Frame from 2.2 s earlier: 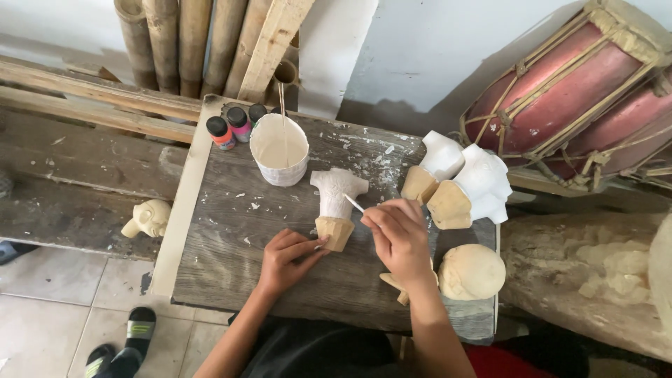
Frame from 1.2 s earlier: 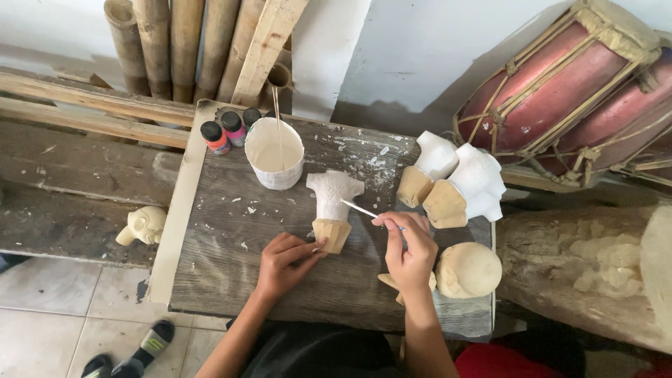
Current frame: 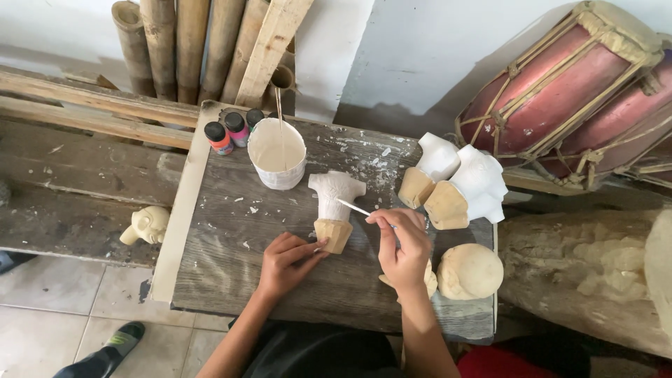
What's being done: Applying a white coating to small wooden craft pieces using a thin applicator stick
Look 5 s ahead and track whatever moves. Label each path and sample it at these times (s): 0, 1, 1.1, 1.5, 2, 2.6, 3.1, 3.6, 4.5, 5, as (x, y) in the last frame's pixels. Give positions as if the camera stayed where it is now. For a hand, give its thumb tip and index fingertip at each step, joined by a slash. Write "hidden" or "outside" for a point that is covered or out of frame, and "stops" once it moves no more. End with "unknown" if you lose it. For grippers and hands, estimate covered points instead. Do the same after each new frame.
thin white applicator stick with blue end: (365, 213) (354, 215) (357, 211) (350, 214) (363, 219) (378, 220) (381, 218) (379, 217) (374, 222) (383, 219)
right hand: (385, 215)/(370, 217) (371, 213)/(359, 216) (373, 211)/(362, 214) (362, 212)/(352, 216) (383, 215)/(371, 219) (404, 217)/(389, 221) (407, 215)/(391, 219) (405, 214)/(389, 218) (397, 220)/(383, 222) (409, 230)/(395, 223)

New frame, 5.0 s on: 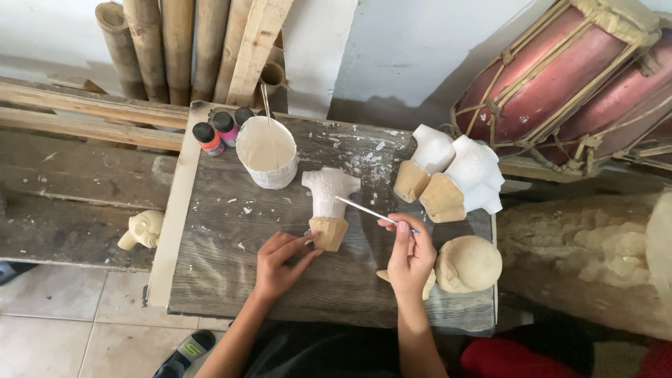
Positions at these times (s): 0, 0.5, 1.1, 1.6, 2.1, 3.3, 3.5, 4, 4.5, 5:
thin white applicator stick with blue end: (377, 214) (379, 213) (376, 194) (342, 162) (286, 146) hidden hidden (303, 140) (363, 165) (376, 190)
left hand: (320, 250)/(315, 236) (317, 245)/(297, 218) (283, 211)/(278, 216) (281, 204)/(287, 205) (283, 207)/(282, 214) (285, 206)/(285, 210) (292, 207)/(292, 205) (290, 208)/(289, 209) stops
right hand: (404, 224)/(389, 218) (403, 225)/(392, 218) (403, 203)/(390, 197) (370, 165)/(356, 161) (290, 142)/(287, 143) (266, 152)/(266, 152) (268, 152)/(267, 153) (330, 130)/(321, 136) (402, 160)/(391, 164) (409, 185)/(396, 190)

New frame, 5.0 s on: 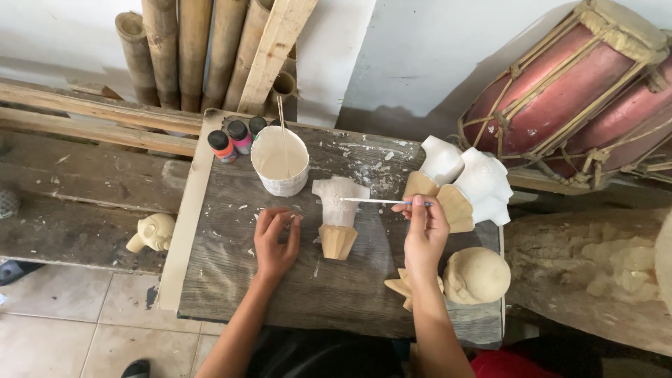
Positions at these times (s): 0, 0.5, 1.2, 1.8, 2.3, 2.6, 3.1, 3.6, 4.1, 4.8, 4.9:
thin white applicator stick with blue end: (386, 202) (386, 206) (383, 199) (378, 201) (373, 202) (382, 206) (386, 201) (388, 210) (393, 210) (389, 216) (388, 219)
right hand: (419, 197)/(407, 202) (418, 202)/(405, 206) (414, 196)/(400, 200) (405, 199)/(392, 202) (398, 200)/(386, 203) (409, 205)/(395, 207) (414, 202)/(401, 203) (419, 208)/(406, 209) (423, 212)/(411, 211) (420, 219)/(408, 218) (420, 223)/(410, 221)

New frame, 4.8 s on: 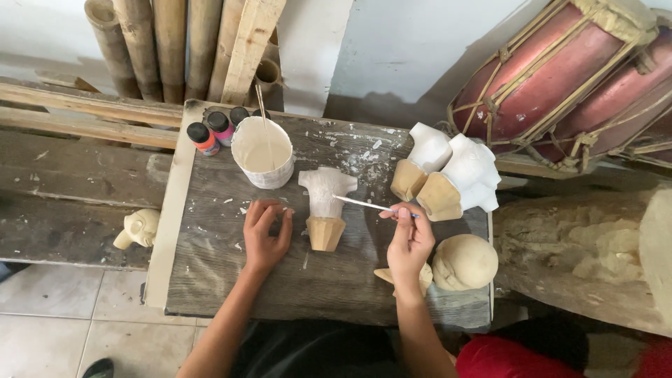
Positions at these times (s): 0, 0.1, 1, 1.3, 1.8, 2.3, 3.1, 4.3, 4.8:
thin white applicator stick with blue end: (376, 207) (376, 209) (373, 200) (362, 212) (356, 213) (354, 207) (354, 211) (344, 219) (344, 218)
right hand: (407, 209)/(395, 208) (408, 212)/(397, 211) (401, 208)/(387, 206) (388, 220)/(377, 220) (378, 219)/(367, 220) (376, 216)/(364, 216) (376, 218)/(364, 219) (367, 223)/(355, 226) (367, 219)/(355, 222)

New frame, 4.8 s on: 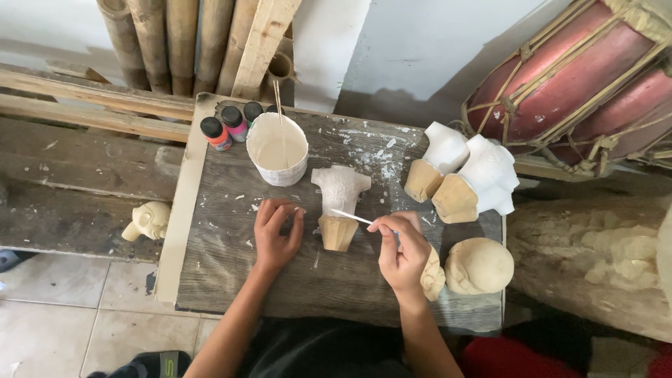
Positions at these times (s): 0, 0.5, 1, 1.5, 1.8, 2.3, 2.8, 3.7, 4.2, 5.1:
thin white applicator stick with blue end: (361, 219) (388, 219) (401, 224) (406, 222) (412, 221) (433, 220) (446, 222) (453, 211) (457, 212) (418, 227)
white-coated wooden puppet torso: (339, 206) (339, 206) (339, 206) (341, 205) (343, 203) (354, 200) (357, 202) (345, 218) (348, 211) (350, 209)
left hand: (301, 209)/(301, 213) (301, 209)/(298, 212) (350, 245)/(314, 232) (350, 245)/(317, 232) (344, 247)/(317, 226) (353, 245)/(326, 214) (346, 242)/(326, 208) (341, 246)/(319, 216) (342, 232)/(323, 208) (348, 234)/(324, 206)
right hand: (385, 222)/(372, 224) (421, 227)/(405, 226) (435, 232)/(421, 229) (441, 234)/(430, 230) (451, 233)/(441, 229) (478, 229)/(466, 231) (489, 229)/(476, 229) (500, 222)/(485, 221) (505, 225)/(490, 225) (458, 232)/(441, 235)

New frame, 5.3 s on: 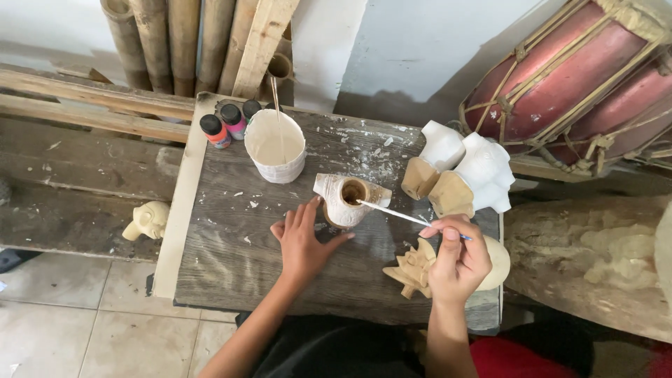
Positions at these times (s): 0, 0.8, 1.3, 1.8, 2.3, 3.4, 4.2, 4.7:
thin white applicator stick with blue end: (413, 218) (411, 222) (414, 223) (426, 224) (418, 184) hidden (302, 117) (338, 117)
left hand: (350, 239)/(319, 202) (308, 209)/(308, 180) (305, 211)/(310, 182) (305, 211)/(310, 183) (307, 216)/(312, 187) (305, 221)/(310, 190) stops
right hand: (452, 226)/(434, 228) (448, 229)/(430, 231) (454, 233)/(440, 229) (459, 236)/(447, 233) (456, 183)/(435, 185) (268, 147)/(282, 149) (316, 99)/(310, 109) (369, 92)/(356, 105)

